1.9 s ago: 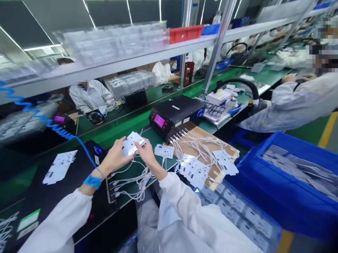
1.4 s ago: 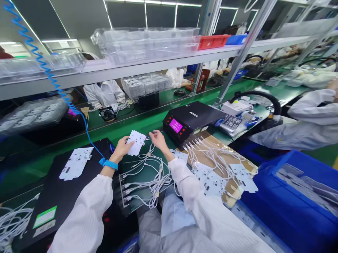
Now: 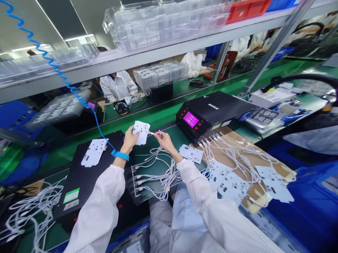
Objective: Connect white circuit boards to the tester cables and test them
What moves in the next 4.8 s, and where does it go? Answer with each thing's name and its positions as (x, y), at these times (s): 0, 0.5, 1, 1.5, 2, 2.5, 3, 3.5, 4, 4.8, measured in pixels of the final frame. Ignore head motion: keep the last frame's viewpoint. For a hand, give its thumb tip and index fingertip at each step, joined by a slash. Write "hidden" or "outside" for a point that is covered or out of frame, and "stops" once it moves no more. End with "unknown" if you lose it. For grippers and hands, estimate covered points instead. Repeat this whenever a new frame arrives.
white circuit board: (140, 132) (141, 132) (142, 134) (143, 134) (142, 134) (149, 130) (154, 132) stops
white tester cable: (160, 147) (160, 147) (160, 149) (160, 149) (160, 149) (159, 149) (154, 153) (153, 154) (153, 154) (151, 157)
left hand: (139, 132)/(136, 125) (141, 132)/(137, 125) (142, 134)/(140, 127) (143, 134)/(140, 127) (143, 134)/(140, 128) (146, 133)/(142, 125) (151, 137)/(153, 132) (151, 137)/(154, 130) (151, 138)/(154, 130) (152, 137)/(153, 134)

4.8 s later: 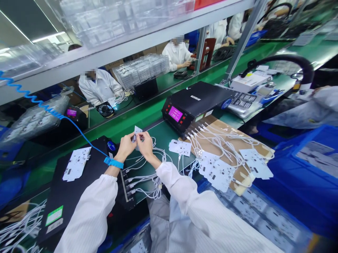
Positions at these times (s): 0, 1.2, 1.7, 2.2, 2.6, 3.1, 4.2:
white circuit board: (137, 133) (136, 142) stops
white circuit board: hidden (118, 133) (126, 135) (129, 135) stops
white tester cable: (142, 157) (150, 141) stops
left hand: (137, 138)/(139, 134) (119, 141)/(112, 130) (124, 138)/(121, 129) (129, 132)/(125, 128) (130, 132)/(125, 128) (131, 134)/(126, 130) (131, 132)/(131, 129)
right hand: (138, 135)/(136, 136) (136, 154)/(135, 150) (135, 148)/(135, 149) (142, 138)/(142, 138) (142, 139)/(141, 139) (140, 139)/(138, 140) (133, 131)/(131, 130)

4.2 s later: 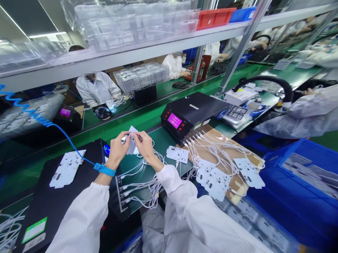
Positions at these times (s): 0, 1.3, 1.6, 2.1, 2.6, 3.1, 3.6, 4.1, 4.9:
white circuit board: (132, 139) (132, 141) (132, 142) (131, 144) (127, 145) (127, 158) (130, 156) stops
white circuit board: (69, 166) (69, 166) (69, 166) (69, 166) (69, 166) (69, 166) (67, 166) (93, 174) (136, 187)
white tester cable: (142, 163) (141, 163) (142, 163) (142, 165) (141, 170) (149, 175) stops
left hand: (130, 136)/(131, 133) (131, 140)/(131, 137) (131, 139)/(132, 138) (131, 140)/(132, 140) (124, 144)/(122, 140) (85, 170)/(51, 168) (78, 169)/(40, 170) unknown
right hand: (133, 135)/(130, 134) (131, 138)/(129, 137) (131, 137)/(129, 138) (131, 139)/(129, 140) (127, 141)/(126, 141) (124, 154)/(123, 153) (167, 155)/(167, 148) (104, 186)/(108, 174) (169, 162)/(167, 161)

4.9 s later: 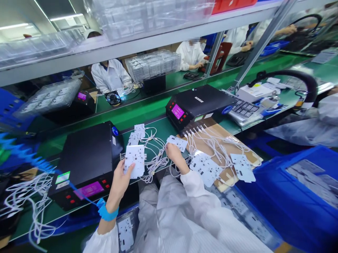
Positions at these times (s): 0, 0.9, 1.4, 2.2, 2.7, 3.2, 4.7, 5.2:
white circuit board: (135, 160) (153, 149) (147, 148) (135, 145) (134, 147) (136, 147) (136, 145) (137, 145)
white tester cable: (164, 156) (162, 156) (160, 154) (155, 150) (155, 153) (156, 153) (156, 148) (155, 145)
left hand: (136, 161)/(131, 158) (152, 153)/(151, 148) unknown
right hand: (167, 148)/(166, 148) (156, 147)/(156, 143) unknown

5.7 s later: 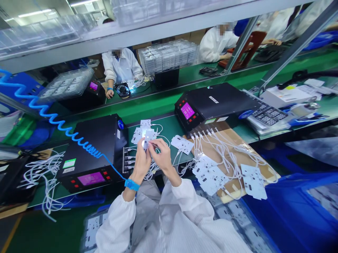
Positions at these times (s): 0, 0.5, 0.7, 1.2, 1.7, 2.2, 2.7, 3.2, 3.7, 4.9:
white circuit board: (148, 138) (149, 138) (150, 138) (152, 137) (154, 135) (159, 135) (158, 132) stops
white circuit board: hidden hidden hidden hidden hidden (154, 139) (141, 143) (135, 153) (132, 150) (147, 154)
white tester cable: (165, 140) (165, 140) (165, 139) (167, 140) (161, 143) (157, 146) (152, 149) (165, 143) stops
left hand: (149, 146)/(145, 138) (151, 146)/(146, 137) (152, 147)/(147, 136) (153, 149)/(149, 137) (153, 144)/(153, 133) (155, 144)/(156, 136) (147, 149)/(142, 140) (138, 157)/(132, 149) (136, 154)/(138, 149) (148, 155)/(149, 156)
right hand: (151, 144)/(148, 142) (151, 144)/(148, 144) (151, 144)/(148, 143) (152, 143)/(148, 142) (155, 139)/(151, 139) (158, 136)/(156, 137) (158, 129)/(157, 129) (154, 145)/(156, 145) (149, 152)/(149, 152) (180, 129)/(183, 121)

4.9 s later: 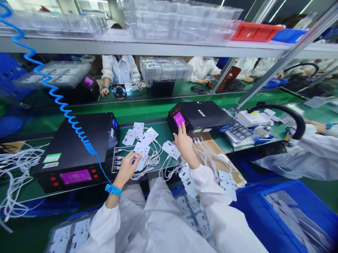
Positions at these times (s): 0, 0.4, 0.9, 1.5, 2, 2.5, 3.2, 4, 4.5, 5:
white circuit board: (140, 155) (139, 155) (131, 152) (127, 153) (126, 153) (126, 153) (126, 155) (124, 151) (134, 146) (134, 147)
white tester cable: (153, 161) (148, 161) (150, 156) (147, 155) (147, 155) (147, 156) (146, 157) (148, 152) (151, 153) (151, 154)
left hand: (141, 155)/(141, 157) (141, 154)/(141, 155) (135, 154)/(134, 152) (129, 153)/(116, 141) (128, 153)/(117, 141) (128, 153)/(119, 142) (129, 154)/(121, 142) (128, 151)/(118, 142) (131, 152)/(130, 148) (131, 152)/(130, 148)
right hand: (172, 134)/(175, 127) (141, 159)/(141, 155) (148, 153)/(148, 152) (146, 154)/(144, 156) (145, 154)/(143, 156) (145, 154)/(143, 157) (144, 156)/(142, 159) (156, 149)/(149, 151) (136, 153)/(132, 151) (135, 153)/(132, 151)

